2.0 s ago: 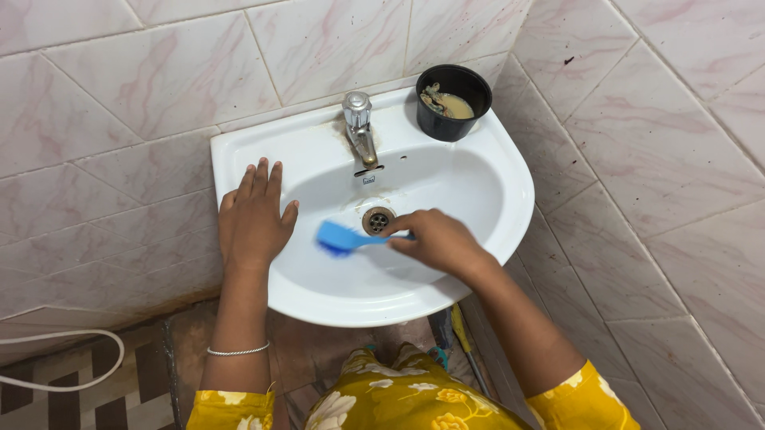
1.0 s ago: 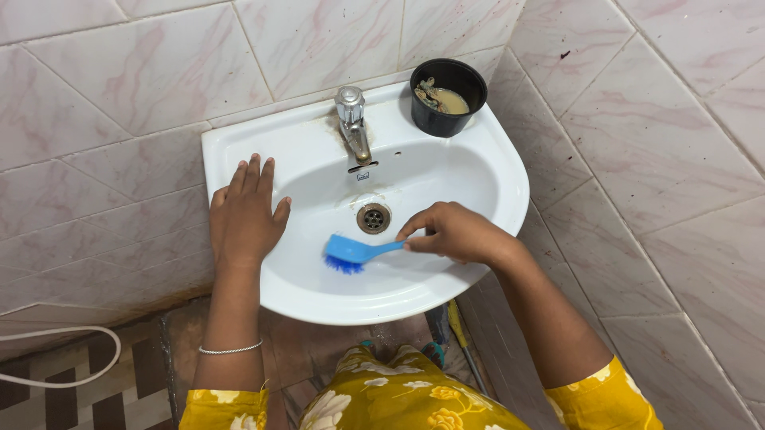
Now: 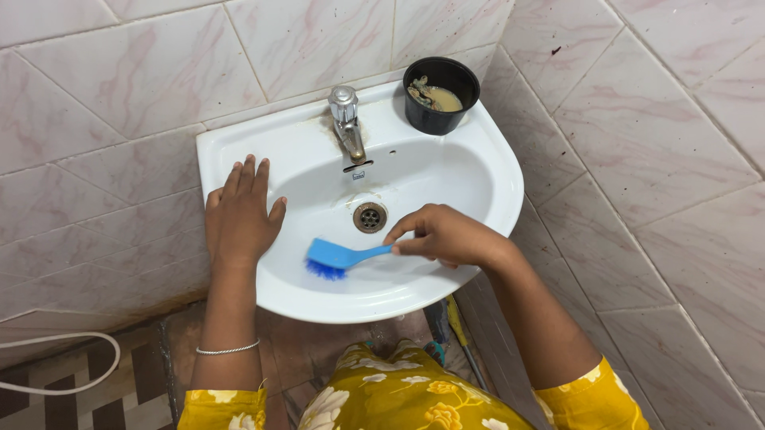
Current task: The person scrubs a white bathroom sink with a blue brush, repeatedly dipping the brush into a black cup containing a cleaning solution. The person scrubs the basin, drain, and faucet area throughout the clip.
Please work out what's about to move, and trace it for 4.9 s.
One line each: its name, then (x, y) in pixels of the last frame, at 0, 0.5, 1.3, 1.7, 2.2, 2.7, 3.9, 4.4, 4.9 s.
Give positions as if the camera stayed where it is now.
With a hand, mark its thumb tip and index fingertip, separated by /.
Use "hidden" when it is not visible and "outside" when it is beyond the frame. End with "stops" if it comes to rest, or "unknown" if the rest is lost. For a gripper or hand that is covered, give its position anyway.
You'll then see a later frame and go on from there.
blue scrub brush: (371, 252) (405, 233) (401, 242) (395, 240) (397, 237) (424, 202) (416, 206) (399, 232) (412, 209)
left hand: (282, 201)/(262, 162) (282, 201)/(262, 162) (296, 216)/(268, 165) (297, 223)/(269, 177) (297, 216)/(274, 170) (294, 207)/(275, 162) (312, 199)/(302, 146) stops
right hand: (404, 251)/(398, 244) (409, 239)/(406, 229) (420, 246)/(414, 236) (411, 246)/(404, 238) (414, 240)/(409, 235) (435, 224)/(427, 218) (430, 222)/(422, 218) (417, 233)/(407, 226) (432, 217)/(422, 213)

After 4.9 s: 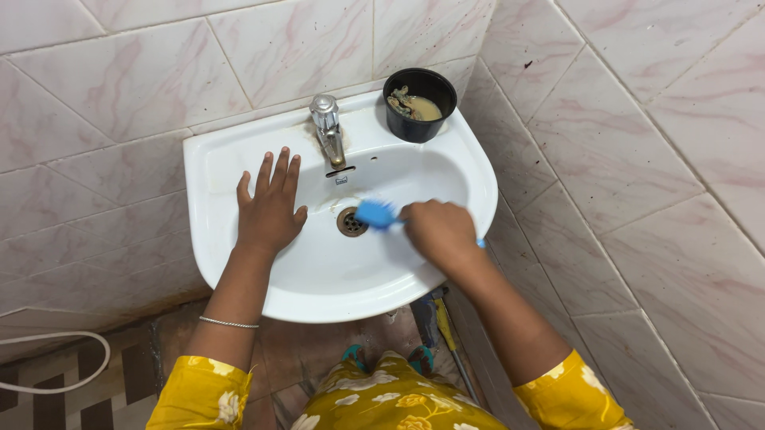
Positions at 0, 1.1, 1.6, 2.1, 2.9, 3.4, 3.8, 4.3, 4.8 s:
blue scrub brush: (396, 220) (409, 232) (392, 250) (409, 227) (422, 200) (409, 179) (406, 180) (403, 184) (397, 187)
right hand: (414, 228)/(406, 224) (419, 234)/(418, 231) (411, 251)/(408, 243) (429, 234)/(417, 228) (437, 213)/(426, 204) (418, 201)/(418, 185) (409, 196)/(412, 185) (404, 202)/(406, 184) (405, 205)/(404, 187)

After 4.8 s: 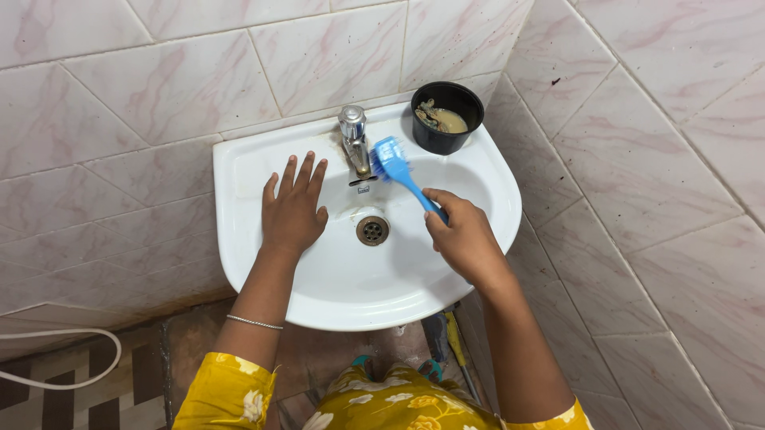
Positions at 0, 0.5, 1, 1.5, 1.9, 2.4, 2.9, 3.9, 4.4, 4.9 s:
blue scrub brush: (420, 196) (401, 177) (411, 188) (441, 190) (482, 163) (499, 148) (486, 135) (396, 144) (290, 171) (312, 147)
black cup: (446, 117) (446, 117) (446, 117) (446, 117) (446, 117) (446, 117) (448, 119) (350, 123) (249, 165) (246, 165)
left hand: (321, 211)/(324, 161) (323, 212)/(323, 162) (323, 213)/(324, 162) (323, 212)/(324, 162) (322, 213)/(323, 163) (334, 200)/(328, 157) (429, 122)/(408, 104) (323, 132)/(325, 124) (230, 180)/(236, 174) (224, 169)/(187, 163)
right hand: (428, 214)/(426, 196) (400, 193)/(401, 180) (415, 201)/(417, 183) (443, 209)/(445, 193) (488, 186)/(488, 163) (495, 167)/(496, 163) (494, 146)/(493, 133) (404, 156)/(404, 141) (300, 180)/(299, 172) (324, 161)/(323, 142)

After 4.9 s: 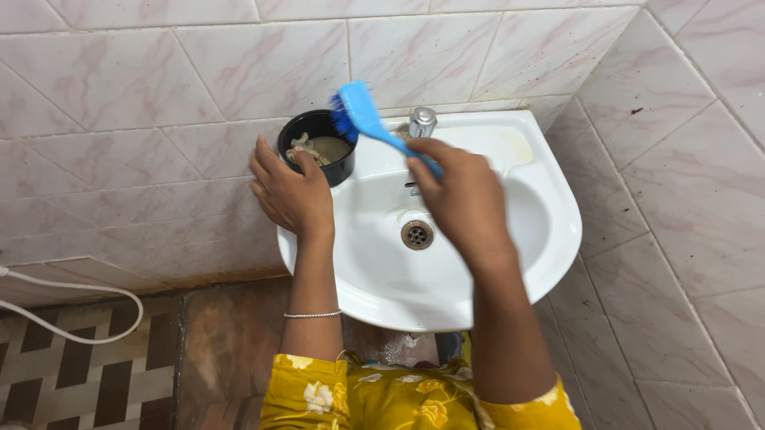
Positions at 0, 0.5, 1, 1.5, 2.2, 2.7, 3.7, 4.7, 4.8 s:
blue scrub brush: (402, 147) (516, 183) (504, 185) (501, 186) (512, 184) (518, 175) (548, 188) (541, 203) (554, 201)
left hand: (298, 154)/(263, 143) (459, 191)/(430, 119) (452, 185)/(436, 120) (451, 186)/(435, 122) unknown
right hand: (412, 163)/(412, 144) (518, 194)/(521, 179) (512, 203)/(515, 188) (514, 201)/(515, 187) (517, 188)/(514, 169) (526, 173)/(520, 165) (539, 188)/(535, 173) (539, 204)/(533, 190) (542, 203)/(542, 187)

